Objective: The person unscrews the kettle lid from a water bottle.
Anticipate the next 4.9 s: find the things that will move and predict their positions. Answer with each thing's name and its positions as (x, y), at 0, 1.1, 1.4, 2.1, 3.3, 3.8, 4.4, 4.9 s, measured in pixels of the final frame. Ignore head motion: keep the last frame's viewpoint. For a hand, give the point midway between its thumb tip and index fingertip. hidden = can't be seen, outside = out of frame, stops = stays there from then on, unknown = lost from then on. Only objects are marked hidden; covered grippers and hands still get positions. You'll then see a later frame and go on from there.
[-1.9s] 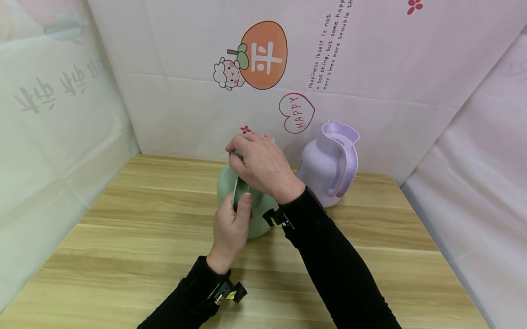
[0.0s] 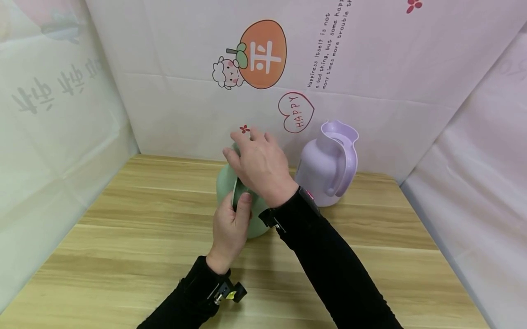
right hand: (235, 143) (238, 150) (238, 151) (238, 154) (239, 155) (239, 156) (230, 144) (236, 146)

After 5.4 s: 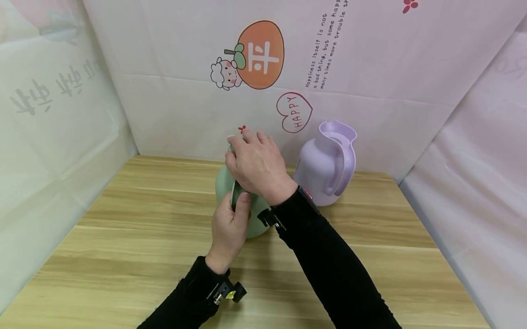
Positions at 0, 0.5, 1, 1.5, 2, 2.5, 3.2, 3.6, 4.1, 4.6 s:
right hand: (236, 147) (236, 149) (236, 151) (235, 152) (236, 152) (237, 153) (230, 138) (230, 136) (232, 148) (232, 149)

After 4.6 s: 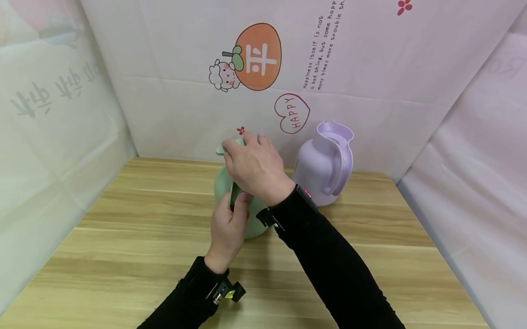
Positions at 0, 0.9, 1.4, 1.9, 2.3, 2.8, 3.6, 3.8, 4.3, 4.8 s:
right hand: (230, 150) (231, 153) (232, 153) (232, 154) (233, 156) (234, 135) (236, 156) (237, 157) (242, 162) (238, 153)

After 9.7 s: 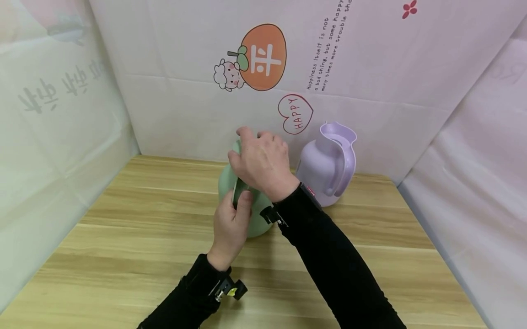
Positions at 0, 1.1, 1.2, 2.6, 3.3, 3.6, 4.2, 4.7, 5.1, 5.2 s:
right hand: (242, 142) (243, 150) (243, 150) (241, 155) (234, 142) (236, 145) (239, 152) stops

